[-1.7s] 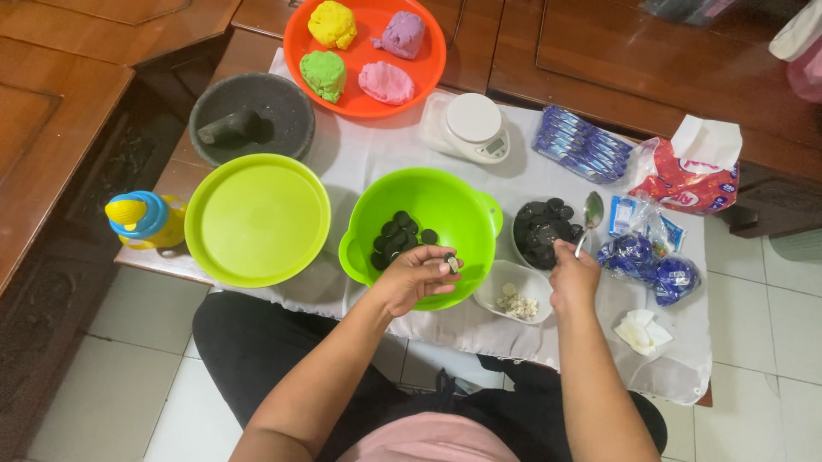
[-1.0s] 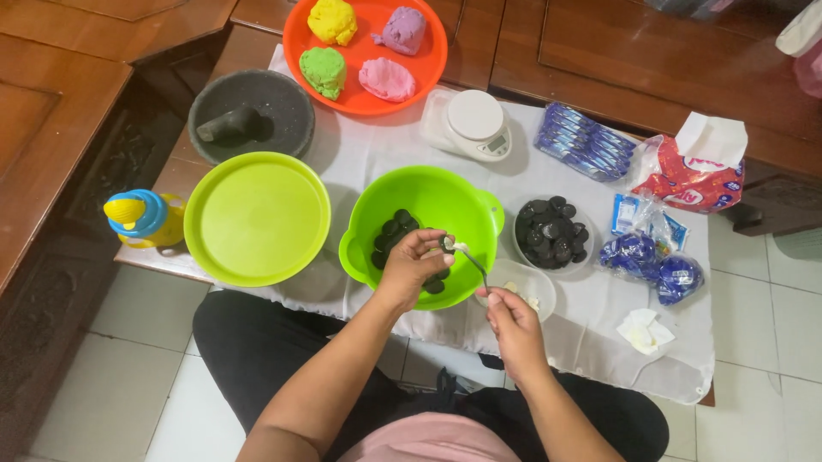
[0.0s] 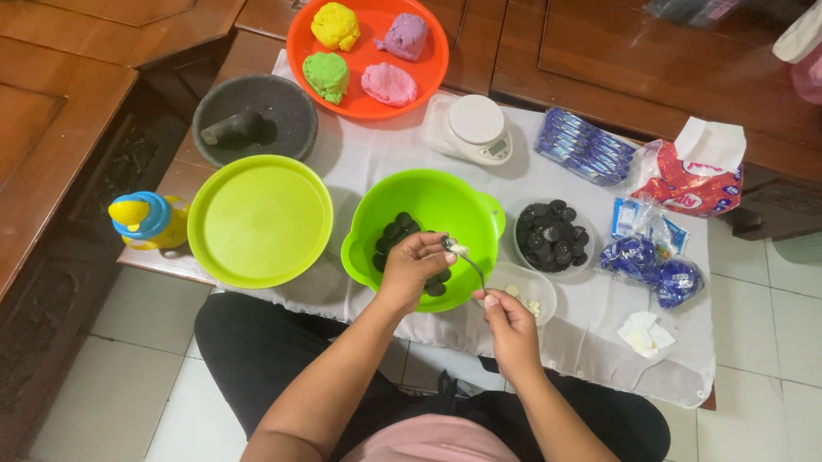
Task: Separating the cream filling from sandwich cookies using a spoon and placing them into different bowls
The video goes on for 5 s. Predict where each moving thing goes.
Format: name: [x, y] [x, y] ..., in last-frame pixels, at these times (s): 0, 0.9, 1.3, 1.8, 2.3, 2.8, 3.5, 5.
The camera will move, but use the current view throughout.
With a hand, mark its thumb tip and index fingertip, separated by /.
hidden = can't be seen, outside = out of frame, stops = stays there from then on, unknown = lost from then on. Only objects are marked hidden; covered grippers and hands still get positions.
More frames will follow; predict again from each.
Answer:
metal spoon: [475, 267] [476, 267] [482, 266] [487, 263] [494, 259] [504, 258] [502, 264] [512, 255]
dark cookie half with cream: [450, 243] [455, 244] [459, 248] [467, 256] [460, 257] [461, 263] [455, 255] [487, 279]
left hand: [455, 260]/[445, 237] [466, 264]/[453, 237] [469, 264]/[456, 237] [476, 276]/[462, 247] [465, 272]/[453, 252] [462, 275]/[454, 257] [455, 272]/[452, 249] [491, 300]/[487, 268]
right hand: [488, 299]/[474, 292] [487, 298]/[473, 293] [493, 298]/[479, 292] [497, 296]/[483, 289] [502, 293]/[488, 285] [511, 292]/[498, 284] [509, 301]/[496, 295] [497, 289]/[492, 288]

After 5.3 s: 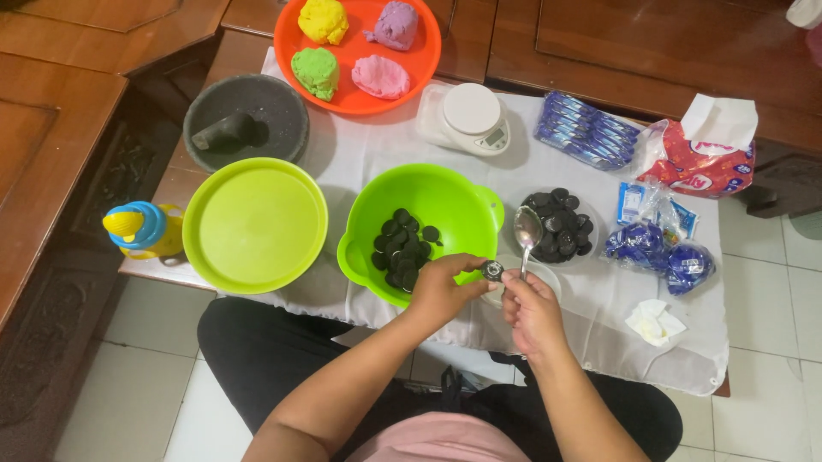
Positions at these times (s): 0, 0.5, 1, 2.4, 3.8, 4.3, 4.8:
metal spoon: [527, 241] [590, 205] [583, 234] [514, 220] [535, 222] [481, 236] [467, 250]
dark cookie half with cream: [493, 269] [563, 223] hidden hidden hidden hidden hidden
dark sandwich cookie with cream: hidden hidden hidden [473, 249] [497, 252] [446, 233] [447, 235]
left hand: [489, 289]/[484, 264] [429, 225]/[421, 214] [427, 228]/[430, 235] [456, 271]/[456, 247] [489, 272]/[493, 246] [448, 247]/[438, 224] [453, 250]/[440, 228]
right hand: [504, 275]/[505, 275] [580, 223]/[581, 228] [563, 262]/[562, 251] [485, 254]/[486, 249] [509, 253]/[515, 259] [493, 264]/[474, 266] [479, 278]/[464, 277]

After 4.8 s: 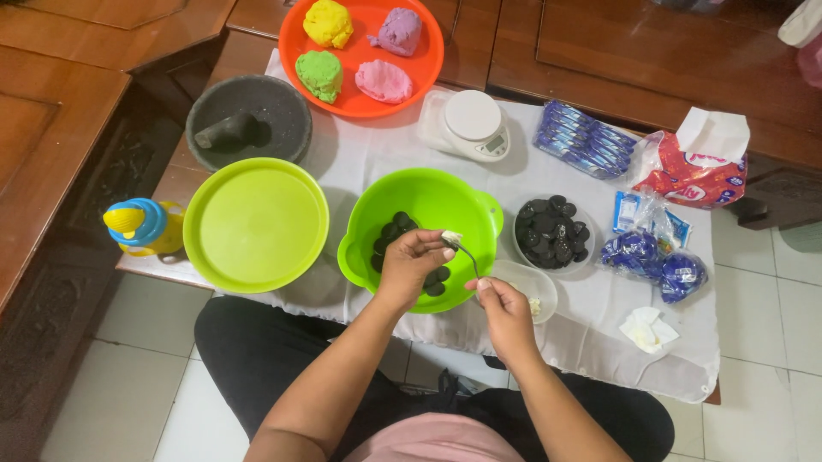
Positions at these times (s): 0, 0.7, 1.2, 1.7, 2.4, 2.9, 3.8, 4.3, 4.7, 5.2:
metal spoon: [469, 255] [478, 255] [481, 254] [486, 252] [498, 249] [499, 247] [548, 225] [584, 217] [560, 237] [496, 228]
dark sandwich cookie with cream: [448, 240] [452, 235] [467, 248] [465, 248] [466, 258] [462, 255] [515, 253] hidden hidden hidden
left hand: [454, 255]/[442, 233] [458, 249]/[448, 227] [470, 262]/[460, 240] [468, 262]/[459, 240] [464, 269]/[457, 230] [461, 265]/[459, 231] [482, 267]/[474, 232] [404, 220]/[406, 215] [406, 219]/[406, 221] [448, 231]/[441, 234]
right hand: [480, 283]/[465, 282] [488, 287]/[472, 289] [490, 282]/[476, 285] [493, 283]/[477, 286] [505, 281]/[489, 284] [506, 280]/[489, 281] [526, 256]/[525, 258] [565, 245]/[565, 239] [538, 270]/[539, 259] [481, 268]/[485, 249]

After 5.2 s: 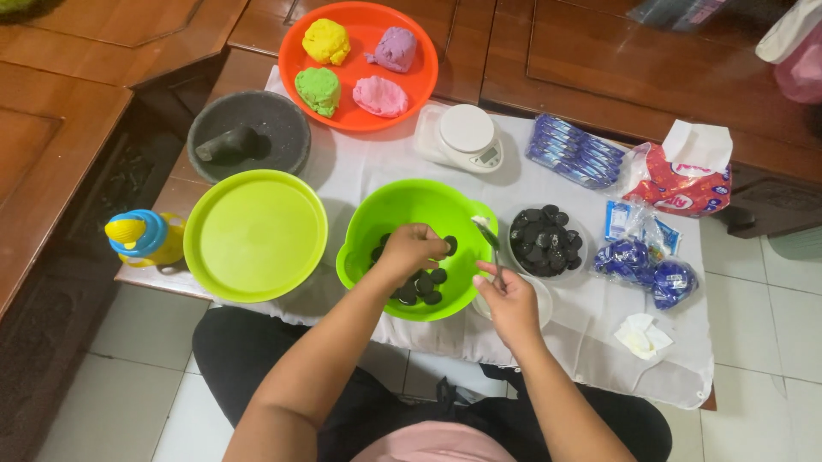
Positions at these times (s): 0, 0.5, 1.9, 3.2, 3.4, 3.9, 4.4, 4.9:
metal spoon: [492, 244] [469, 245] [477, 254] [576, 243] [521, 232] [469, 257] [465, 264] [473, 259]
dark sandwich cookie with cream: [450, 245] [451, 261] [459, 283] [539, 270] [492, 270] [437, 242] [442, 247] [447, 249]
left hand: [444, 247]/[438, 250] [450, 268]/[445, 246] [451, 288]/[460, 261] [525, 253]/[532, 252] [482, 270]/[489, 261] [441, 257]/[428, 230] [452, 265]/[437, 237] [456, 266]/[441, 240]
right hand: [477, 283]/[481, 265] [454, 279]/[459, 264] [470, 288]/[469, 290] [548, 272]/[552, 275] [502, 268]/[506, 270] [489, 288]/[474, 285] [479, 295]/[465, 292] [483, 290]/[469, 290]

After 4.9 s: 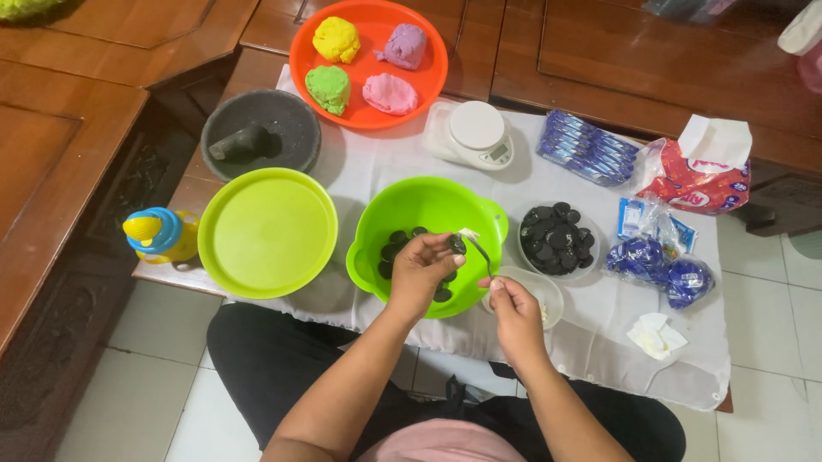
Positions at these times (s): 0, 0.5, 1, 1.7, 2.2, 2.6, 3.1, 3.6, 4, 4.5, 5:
metal spoon: [483, 254] [486, 256] [514, 241] [599, 237] [507, 237] [500, 245] [529, 235] [643, 237] [661, 257] [499, 228] [460, 257]
dark sandwich cookie with cream: [457, 244] [461, 252] [494, 280] hidden hidden hidden hidden hidden hidden hidden hidden
dark sandwich cookie with cream: hidden hidden hidden hidden [481, 260] [478, 259] [491, 256] [589, 244] [610, 262] [471, 262] [440, 241]
plain dark cookie half: hidden hidden hidden hidden hidden hidden [479, 267] [526, 239] hidden hidden hidden
left hand: [466, 261]/[451, 235] [468, 269]/[454, 242] [496, 295]/[493, 267] [421, 231]/[421, 230] [478, 250]/[479, 248] [477, 273]/[475, 253] [479, 279]/[478, 259] [525, 255]/[530, 233] [574, 240]/[573, 224] [471, 278]/[469, 251] [443, 252]/[435, 232]
right hand: [494, 285]/[479, 285] [498, 287]/[484, 287] [501, 277]/[499, 280] [577, 263]/[581, 259] [490, 276]/[498, 258] [484, 278]/[488, 263] [507, 264]/[505, 260] [602, 257]/[603, 259] [620, 272]/[623, 278] [482, 264]/[484, 268] [477, 284]/[463, 281]

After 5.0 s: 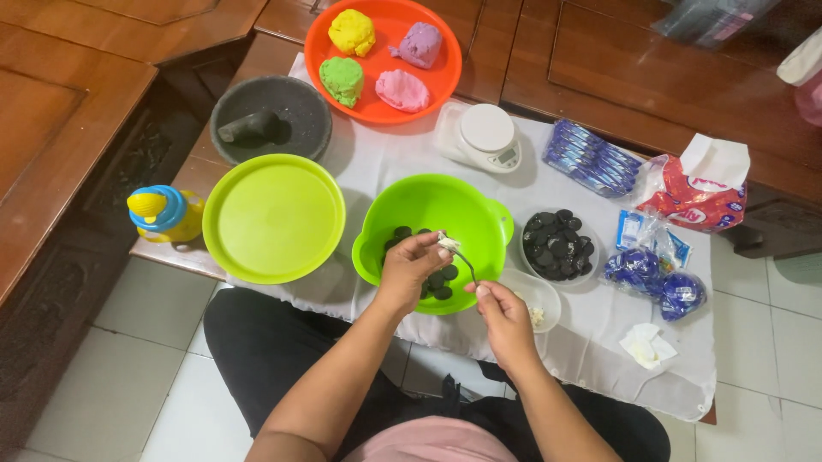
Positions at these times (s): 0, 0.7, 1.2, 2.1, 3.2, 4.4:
metal spoon: [465, 261] [479, 256] [564, 228] [548, 247] [502, 252] [628, 258]
dark sandwich cookie with cream: [444, 243] [461, 253] hidden hidden hidden hidden
dark sandwich cookie with cream: hidden hidden hidden hidden [478, 264] [585, 267]
left hand: [447, 254]/[439, 234] [464, 266]/[456, 242] [451, 258]/[450, 227] [417, 239]/[413, 227] [473, 274]/[470, 262] [568, 256]/[569, 248]
right hand: [480, 288]/[466, 284] [489, 286]/[475, 284] [542, 254]/[540, 256] [527, 278]/[526, 266] [489, 275]/[488, 268] [590, 273]/[595, 283]

